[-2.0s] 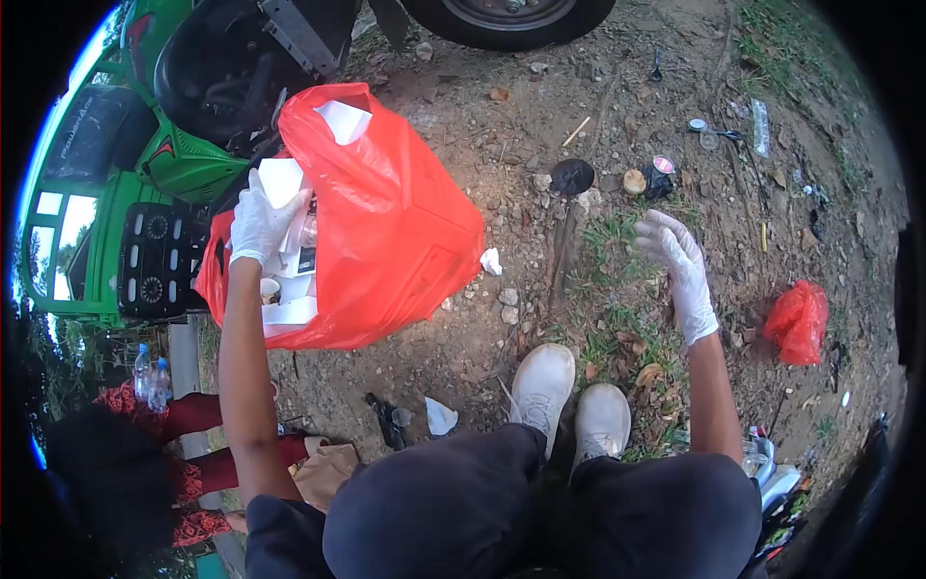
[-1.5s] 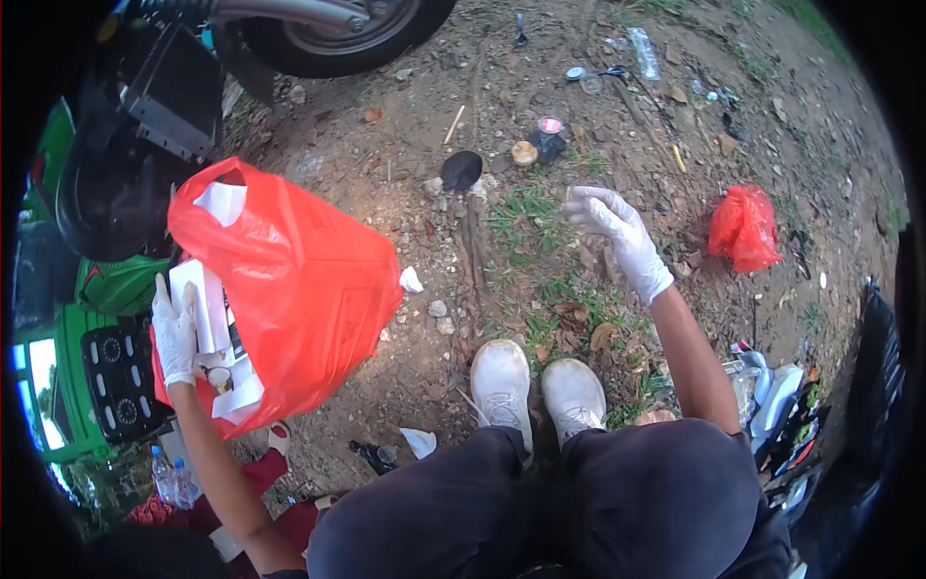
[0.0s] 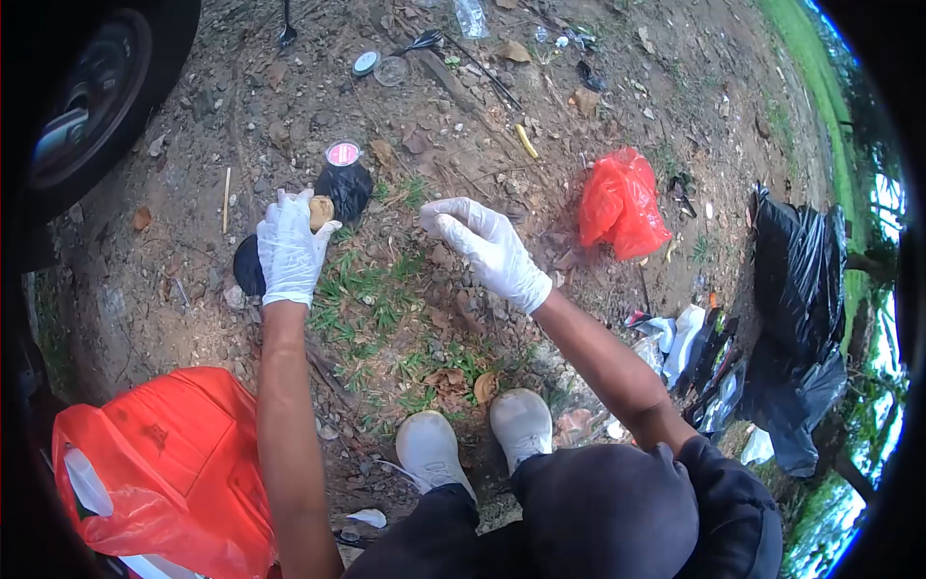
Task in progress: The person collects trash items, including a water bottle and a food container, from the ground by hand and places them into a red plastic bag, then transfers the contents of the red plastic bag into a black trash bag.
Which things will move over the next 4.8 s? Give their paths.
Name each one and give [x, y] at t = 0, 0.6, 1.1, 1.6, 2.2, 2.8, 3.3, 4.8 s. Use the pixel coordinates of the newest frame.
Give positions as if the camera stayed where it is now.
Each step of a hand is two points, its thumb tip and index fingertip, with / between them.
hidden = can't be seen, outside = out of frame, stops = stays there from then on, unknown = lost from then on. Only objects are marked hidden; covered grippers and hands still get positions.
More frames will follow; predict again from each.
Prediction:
small brown sauce cup: [320, 211] [314, 464] [346, 537] [345, 534] [344, 530] [334, 572] hidden hidden
small crumpled black plastic bag: [344, 190] [344, 190] [348, 206] [382, 145] [378, 147] [403, 188] hidden [403, 323]
left hand: [334, 222]/[306, 192] [328, 453]/[316, 451] [344, 525]/[344, 527] [337, 518]/[341, 526] [346, 522]/[345, 532] [337, 466]/[323, 462] [353, 430]/[351, 423] [429, 42]/[408, 37]
right hand: [442, 224]/[429, 217] [310, 218]/[285, 173] [333, 191]/[323, 182] [370, 152]/[357, 130] [352, 139]/[355, 114] [357, 184]/[348, 162] [365, 429]/[343, 426] [447, 133]/[470, 77]

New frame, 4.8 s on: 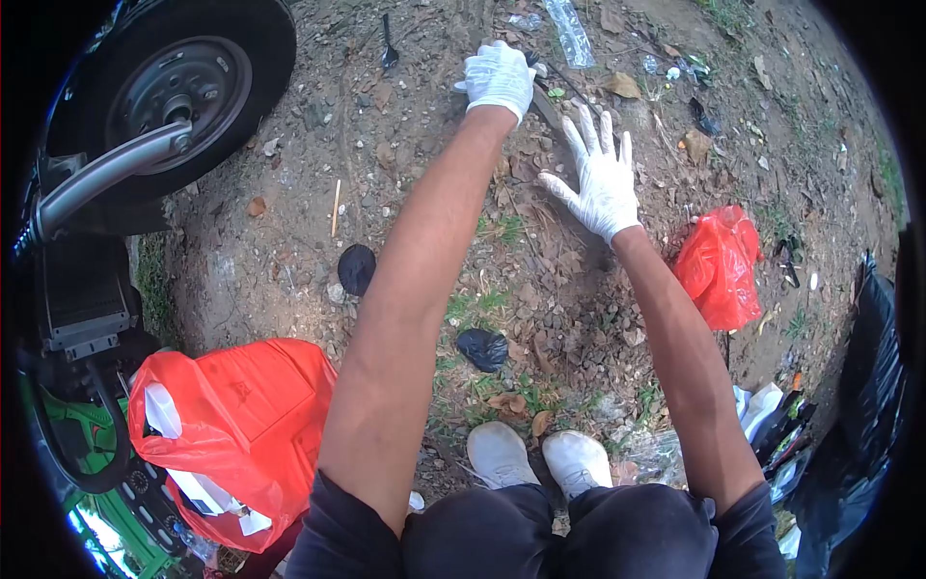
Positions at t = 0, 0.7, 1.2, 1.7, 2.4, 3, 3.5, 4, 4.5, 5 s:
long clear plastic wrapper: [569, 32] [569, 32] [569, 32] [569, 32] [564, 19] [538, 88] [509, 166] [514, 146] [598, 165] [542, 211]
black plastic spoon: [388, 46] [384, 28] [384, 28] [510, 86] [416, 383] [412, 396] [405, 476] [296, 574] hidden hidden
left hand: [530, 73]/[510, 66] [397, 36]/[371, 46] [401, 37]/[391, 46] [511, 117]/[489, 109] [428, 398]/[419, 395] [413, 421]/[408, 411] [409, 490]/[407, 478] outside [310, 554]/[303, 554] [320, 518]/[320, 516]

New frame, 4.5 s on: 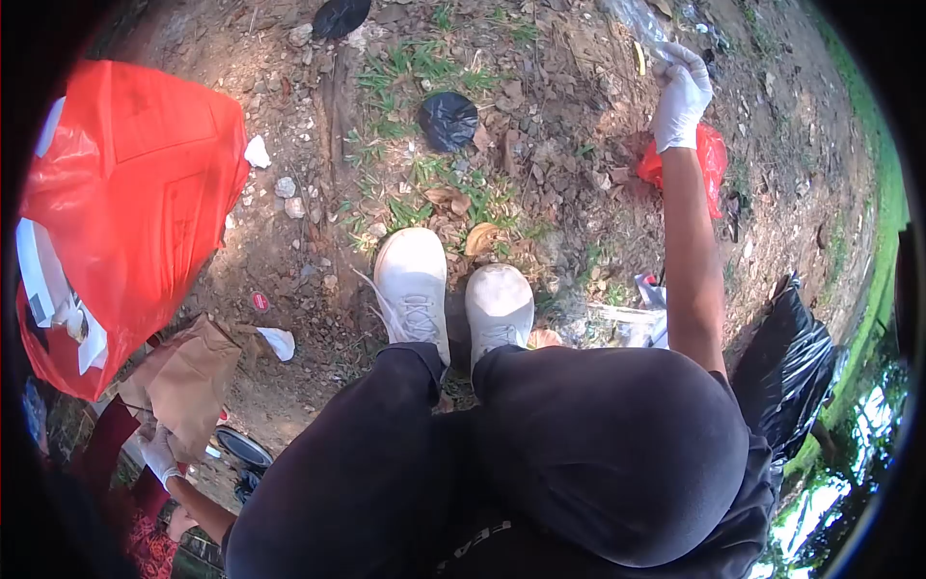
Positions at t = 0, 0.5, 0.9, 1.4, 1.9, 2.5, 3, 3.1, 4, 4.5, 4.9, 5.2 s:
small crumpled black plastic bag: [447, 120] [447, 120] [430, 130] [473, 108] [492, 121] [405, 15] hidden hidden hidden hidden hidden hidden
round black plastic piece: [340, 16] [340, 16] [340, 16] [340, 16] [340, 16] [340, 16] [338, 16] [385, 12] hidden hidden hidden hidden
long clear plastic wrapper: [637, 20] [579, 23] [422, 76] [436, 68] [428, 110] hidden hidden hidden hidden hidden hidden hidden
white paper scrap: [276, 342] [276, 342] [276, 342] [268, 332] [246, 313] hidden hidden hidden hidden hidden hidden hidden
left hand: [156, 421]/[149, 423] [165, 326]/[166, 330] [232, 352]/[236, 348] [286, 330]/[277, 332] [265, 297]/[249, 300] [274, 175]/[271, 163] [270, 149]/[269, 154] [267, 138]/[267, 143] unknown
right hand: [670, 66]/[668, 45] [611, 55]/[607, 40] [416, 148]/[412, 92] [460, 111]/[450, 94] [481, 121]/[462, 89] [378, 49]/outside [369, 12]/[376, 8] [410, 6]/[427, 10] unknown

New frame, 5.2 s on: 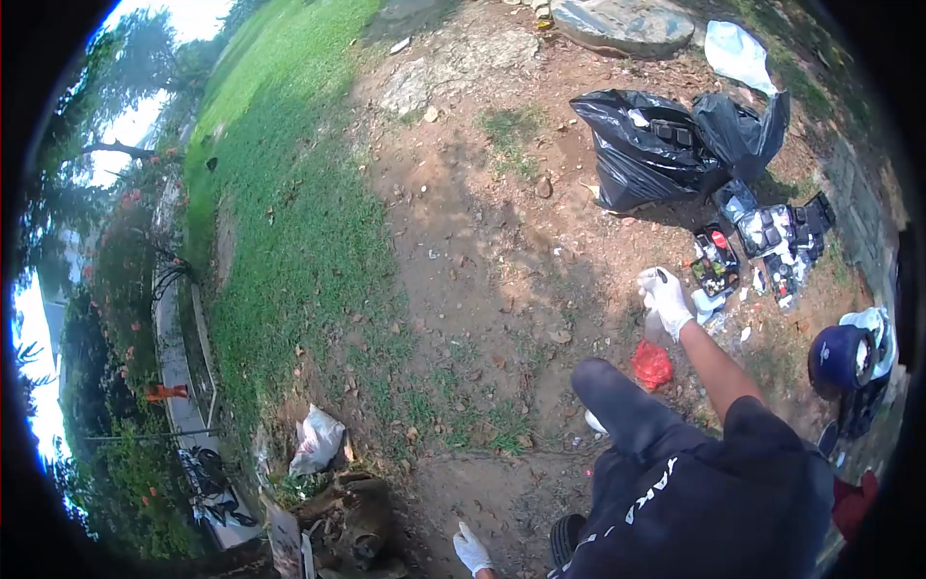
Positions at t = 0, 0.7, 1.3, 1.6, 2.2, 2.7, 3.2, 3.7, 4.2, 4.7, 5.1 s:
large black trash bag: [647, 148] [647, 148] [647, 148] [647, 148] [645, 149] [636, 154] [628, 122] [614, 103] [618, 114] [644, 129] [651, 139]
left hand: [461, 523]/[469, 534] [396, 323]/[397, 347] [422, 107]/[418, 116] [507, 81]/[502, 83] [595, 96]/[582, 93] [606, 101]/[602, 98] [603, 48]/[604, 53] [581, 18]/[583, 22] [606, 37]/[603, 29] [690, 131]/[695, 128] [703, 257]/[707, 261]
right hand: [643, 276]/[641, 275] [697, 275]/[697, 275] [689, 243]/[689, 244] [694, 161]/[692, 162] [661, 108]/[671, 121] [649, 137]/[666, 134] [659, 127]/[660, 126] [645, 95]/[646, 94] [648, 110]/[648, 111] [675, 179]/[680, 182] [641, 342]/[636, 350]

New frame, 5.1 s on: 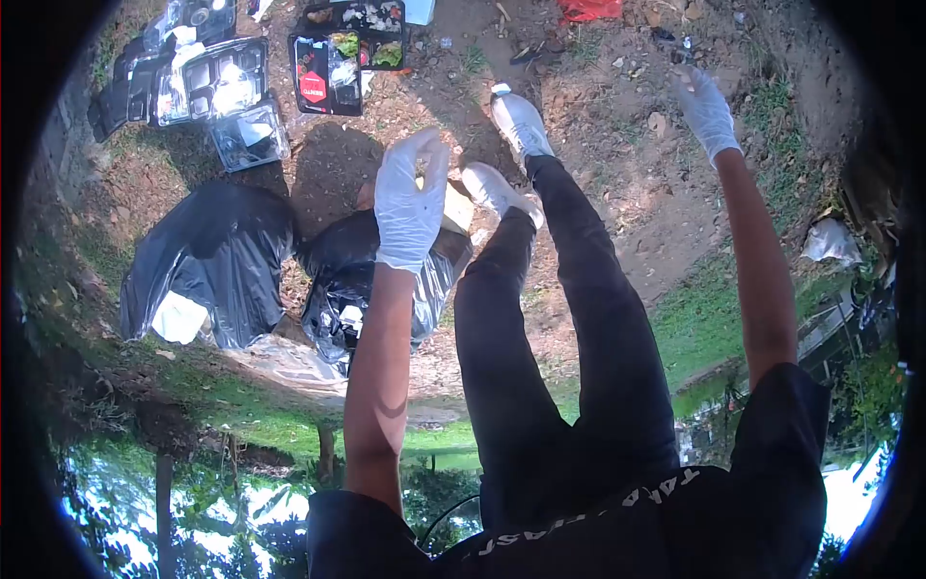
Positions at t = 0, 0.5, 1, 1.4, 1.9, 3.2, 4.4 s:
black plastic fork: [532, 55] [550, 49] [533, 50] [416, 41] [366, 8] outside hidden
black bento tray with leftovers: [369, 29] [369, 29] [369, 29] [369, 29] [369, 29] [364, 24] [167, 44]
bento lid with red label: [326, 75] [326, 75] [326, 75] [326, 75] [326, 75] [320, 77] [113, 170]
left hand: [441, 154]/[432, 136] [540, 69]/[530, 59] [526, 65]/[521, 61] [417, 59]/[415, 60] [359, 47]/[376, 48] [379, 68]/[365, 66] [136, 155]/[122, 155]
right hand: [669, 82]/[673, 72] [619, 244]/[620, 242] [633, 234]/[630, 234] [641, 142]/[640, 141] [350, 27]/[349, 33] [362, 5]/outside outside

